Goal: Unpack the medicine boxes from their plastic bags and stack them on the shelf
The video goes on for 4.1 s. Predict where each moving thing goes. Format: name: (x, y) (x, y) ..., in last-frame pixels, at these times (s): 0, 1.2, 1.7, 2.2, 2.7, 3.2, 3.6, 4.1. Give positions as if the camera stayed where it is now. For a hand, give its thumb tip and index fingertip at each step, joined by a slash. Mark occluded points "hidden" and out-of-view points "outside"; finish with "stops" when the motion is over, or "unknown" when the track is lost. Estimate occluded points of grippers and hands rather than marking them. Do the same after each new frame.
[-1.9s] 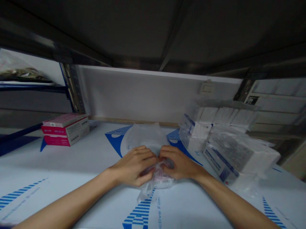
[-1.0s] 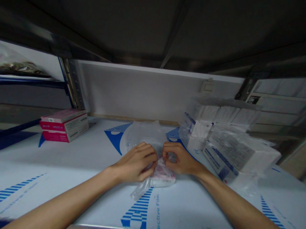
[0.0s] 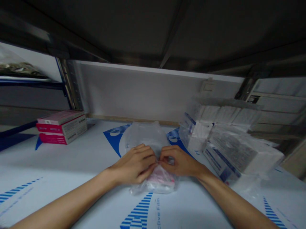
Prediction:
clear plastic bag with handles: (156, 176) (160, 167) (160, 165) (163, 167) (162, 167) (158, 170) (157, 177) (159, 186)
left hand: (157, 166)/(153, 167) (152, 156)/(147, 162) (153, 153)/(152, 152) (151, 145)/(160, 135) (135, 133)/(132, 150) (155, 161)/(158, 154) (160, 164)/(145, 175) (156, 186)/(158, 170)
right hand: (161, 163)/(164, 166) (170, 153)/(173, 157) (169, 152)/(174, 150) (178, 141)/(176, 137) (185, 124)/(183, 131) (173, 158)/(160, 153) (171, 170)/(177, 182) (173, 174)/(162, 165)

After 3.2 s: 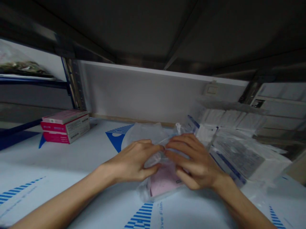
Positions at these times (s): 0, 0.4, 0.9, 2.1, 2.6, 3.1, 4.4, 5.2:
light pink medicine box: (164, 181) (161, 183) (164, 179) (172, 145) (157, 129) (122, 126) (56, 116) (63, 114)
clear plastic bag with handles: (161, 173) (161, 180) (162, 189) (170, 175) (165, 169) (165, 169) (165, 169) (174, 163)
left hand: (159, 164)/(162, 157) (165, 167)/(149, 178) (159, 190)/(162, 173) (164, 167)/(156, 135) (149, 130)/(144, 112) (117, 113)/(117, 106) (59, 123)/(39, 109) (155, 156)/(149, 151)
right hand: (178, 161)/(165, 157) (176, 174)/(181, 186) (177, 178)/(165, 168) (184, 142)/(183, 135) (174, 137)/(173, 127) (124, 141)/(125, 125) unknown

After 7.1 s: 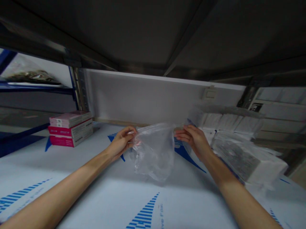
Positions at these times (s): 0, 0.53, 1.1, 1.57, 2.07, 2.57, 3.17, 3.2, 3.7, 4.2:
clear plastic bag with handles: (154, 151) (154, 150) (153, 141) (150, 143) (148, 145) (146, 171) (156, 153) (157, 152) (154, 130) (150, 141)
left hand: (138, 135)/(136, 132) (146, 149)/(146, 137) (135, 135)/(134, 132) (132, 134)/(128, 136) (121, 125)/(124, 127) (140, 138)/(139, 129) (140, 132)/(133, 123) (140, 135)/(135, 124) (141, 118)/(141, 108) unknown
right hand: (181, 125)/(183, 132) (162, 144)/(161, 142) (162, 149)/(167, 153) (164, 150)/(169, 146) (172, 134)/(172, 138) (164, 146)/(169, 122) (173, 139)/(172, 132) (174, 138)/(173, 132) (169, 122)/(171, 111) (164, 133)/(166, 129)

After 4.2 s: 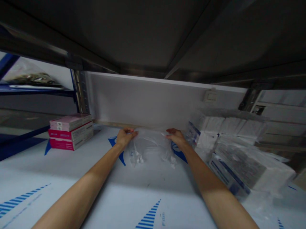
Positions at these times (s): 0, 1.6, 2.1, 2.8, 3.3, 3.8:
clear plastic bag with handles: (152, 144) (158, 147) (156, 145) (154, 141) (154, 141) (151, 140)
right hand: (165, 136)/(167, 132) (169, 122)/(169, 118) (171, 128)/(170, 117) (175, 122)/(176, 114) (176, 118)/(177, 120) (174, 119)/(177, 119)

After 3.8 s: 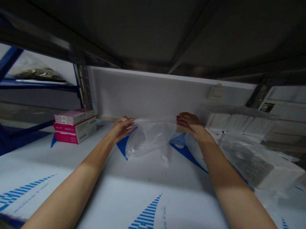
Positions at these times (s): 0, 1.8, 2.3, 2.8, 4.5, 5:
clear plastic bag with handles: (153, 135) (147, 145) (150, 138) (151, 140) (147, 144) (148, 144)
left hand: (134, 120)/(127, 121) (140, 119)/(137, 114) (139, 127)/(140, 125) (138, 133)/(139, 130) (146, 133)/(147, 130) unknown
right hand: (177, 115)/(180, 116) (173, 137)/(173, 136) (166, 129)/(167, 122) (165, 138)/(165, 132) unknown

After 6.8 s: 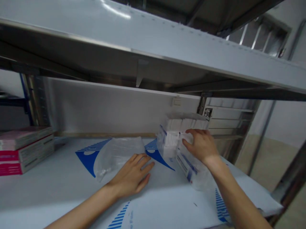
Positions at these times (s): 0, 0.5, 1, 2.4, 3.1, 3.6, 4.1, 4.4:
white medicine box: (195, 151) (188, 151) (139, 169) (133, 182) (131, 177) (133, 178) (139, 178) (136, 178)
clear plastic wrapping bag: (194, 151) (187, 152) (137, 170) (131, 181) (126, 190) (131, 193) (137, 193) (135, 190)
left hand: (147, 174)/(154, 164) (127, 167)/(134, 154) (122, 159)/(122, 161) (125, 177)/(109, 174) (117, 182)/(129, 171) (120, 198)/(134, 169) (121, 202)/(136, 173) (122, 198)/(133, 169)
right hand: (184, 140)/(185, 133) (184, 150)/(181, 131) (138, 171)/(129, 148) (140, 184)/(142, 177) (140, 180)/(141, 182) (145, 183)/(144, 181) (150, 197)/(139, 167) (139, 191)/(133, 165)

